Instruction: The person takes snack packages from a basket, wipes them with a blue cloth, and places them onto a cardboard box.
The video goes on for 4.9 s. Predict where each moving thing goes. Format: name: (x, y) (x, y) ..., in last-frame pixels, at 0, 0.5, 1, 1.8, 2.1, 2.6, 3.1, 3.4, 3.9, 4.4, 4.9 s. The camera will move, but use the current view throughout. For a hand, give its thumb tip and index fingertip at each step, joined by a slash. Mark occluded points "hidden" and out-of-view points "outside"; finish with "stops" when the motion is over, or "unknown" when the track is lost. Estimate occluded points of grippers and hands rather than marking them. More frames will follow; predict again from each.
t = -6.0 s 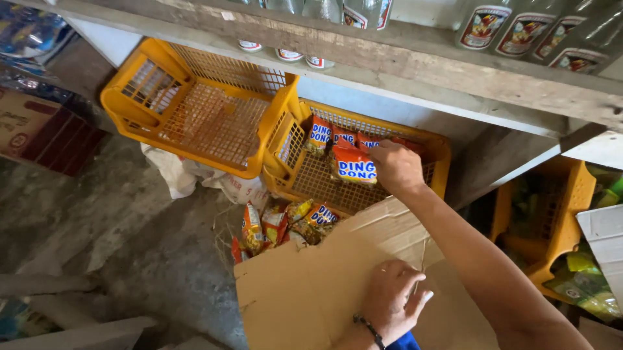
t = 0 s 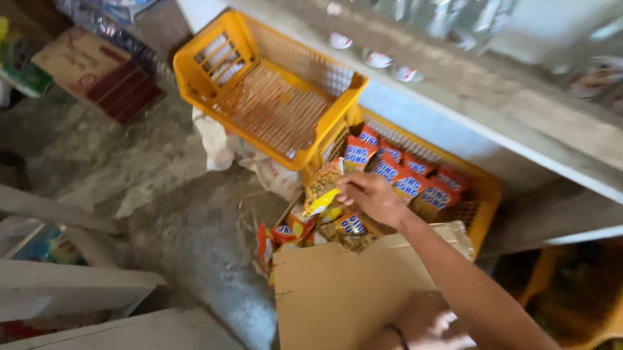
orange Ding Dong snack packet: (324, 188) (398, 274) (424, 283) (418, 282) (418, 284) (418, 286) (419, 288) (421, 285) (437, 277) (414, 274) (426, 288)
right hand: (344, 190)/(335, 187) (449, 310)/(453, 308) (482, 282)/(486, 273) (451, 283)/(456, 262) (453, 285)/(455, 269) (465, 286)/(455, 278) (475, 287)/(456, 282) (445, 305)/(450, 285) (453, 301)/(460, 279) (471, 341)/(436, 290) (441, 313)/(454, 266)

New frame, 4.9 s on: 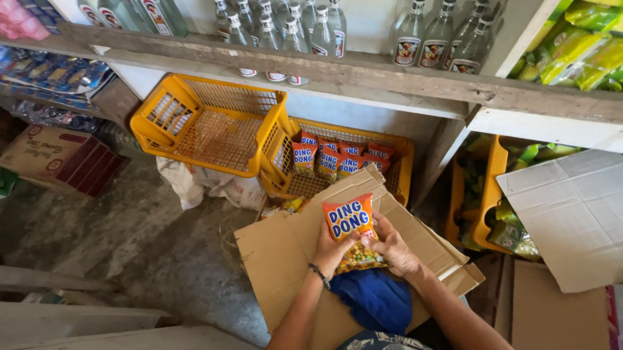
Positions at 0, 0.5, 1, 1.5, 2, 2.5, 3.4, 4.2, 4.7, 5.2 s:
orange Ding Dong snack packet: (352, 231) (360, 234) (359, 236) (363, 239) (370, 238) (385, 228) (381, 220) (388, 226) (418, 224) (434, 212)
left hand: (365, 235)/(341, 215) (369, 241)/(343, 211) (370, 247)/(346, 212) (377, 253)/(351, 214) (375, 256)/(359, 216) (374, 246)/(367, 231) (372, 244)/(363, 225) (371, 258)/(362, 219) (367, 252)/(365, 221) (360, 244)/(355, 247)
right hand: (358, 240)/(366, 209) (371, 227)/(369, 213) (373, 220)/(367, 216) (388, 208)/(377, 210) (395, 208)/(382, 214) (418, 203)/(397, 199) (421, 192)/(400, 185) (422, 196)/(417, 183) (456, 182)/(458, 178) (486, 165)/(488, 161)

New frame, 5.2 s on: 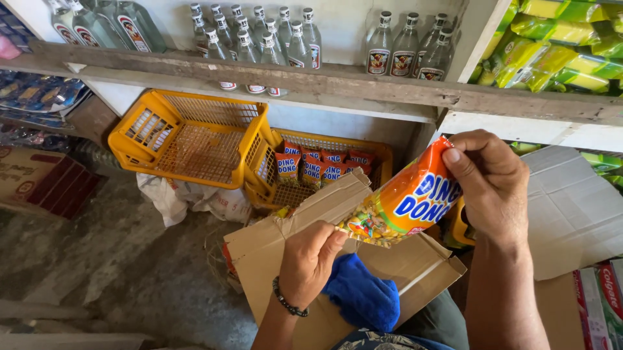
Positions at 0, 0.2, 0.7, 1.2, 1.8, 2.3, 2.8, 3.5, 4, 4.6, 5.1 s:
orange Ding Dong snack packet: (408, 199) (410, 201) (413, 201) (391, 204) (367, 213) (344, 210) (350, 216) (357, 218) (359, 220) (350, 217) (351, 213)
left hand: (343, 235)/(339, 239) (344, 238)/(341, 244) (345, 244)/(344, 246) (354, 260)/(332, 201) (347, 230)/(358, 224) (368, 251)/(358, 219) (359, 251)/(346, 213) (365, 252)/(353, 230) (367, 253)/(352, 231) (338, 233)/(343, 215) (329, 225)/(339, 204)
right hand: (449, 155)/(450, 151) (452, 151)/(451, 148) (469, 146)/(469, 145) (414, 173)/(414, 171) (382, 166)/(385, 149) (345, 230)/(363, 170) (373, 206)/(360, 188) (377, 215)/(375, 190) (392, 207)/(378, 191) (389, 200)/(366, 187) (377, 201)/(367, 188)

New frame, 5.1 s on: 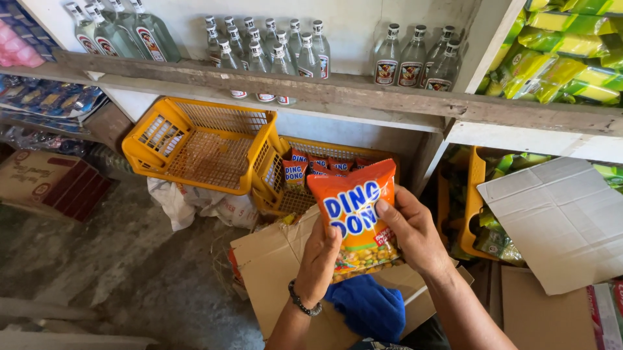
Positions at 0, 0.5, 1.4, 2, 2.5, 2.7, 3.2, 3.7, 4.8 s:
orange Ding Dong snack packet: (356, 218) (354, 207) (350, 203) (349, 203) (342, 201) (345, 203) (348, 206) (336, 200) (330, 237)
left hand: (334, 229)/(345, 209) (341, 231)/(342, 214) (321, 225)/(333, 208) (357, 243)/(336, 206) (349, 239)/(332, 209) (351, 240)/(333, 209) (351, 241)/(335, 209) (330, 229)/(326, 207) (303, 225)/(316, 207)
right hand: (382, 207)/(372, 194) (391, 201)/(371, 181) (388, 205)/(369, 189) (384, 205)/(367, 192) (378, 213)/(364, 197) (379, 212)/(366, 201) (388, 203)/(371, 198) (360, 232)/(363, 192) (357, 246)/(349, 225)

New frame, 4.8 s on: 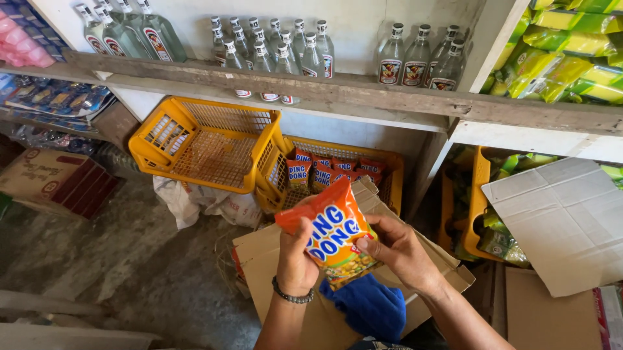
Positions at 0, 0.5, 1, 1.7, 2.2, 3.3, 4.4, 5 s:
orange Ding Dong snack packet: (333, 235) (333, 244) (321, 235) (311, 235) (359, 260) (388, 233) stops
left hand: (306, 223)/(319, 206) (313, 221)/(315, 215) (291, 219)/(291, 212) (279, 217)/(280, 211) (353, 234)/(353, 229) (378, 253)/(368, 228) (374, 254)/(368, 232) (377, 262)/(370, 229)
right hand: (360, 245)/(353, 224) (365, 260)/(360, 233) (381, 249)/(375, 239) (376, 251)/(369, 253) (383, 240)/(371, 231) (426, 204)/(421, 207) (417, 210)/(409, 204) (424, 208)/(418, 204)

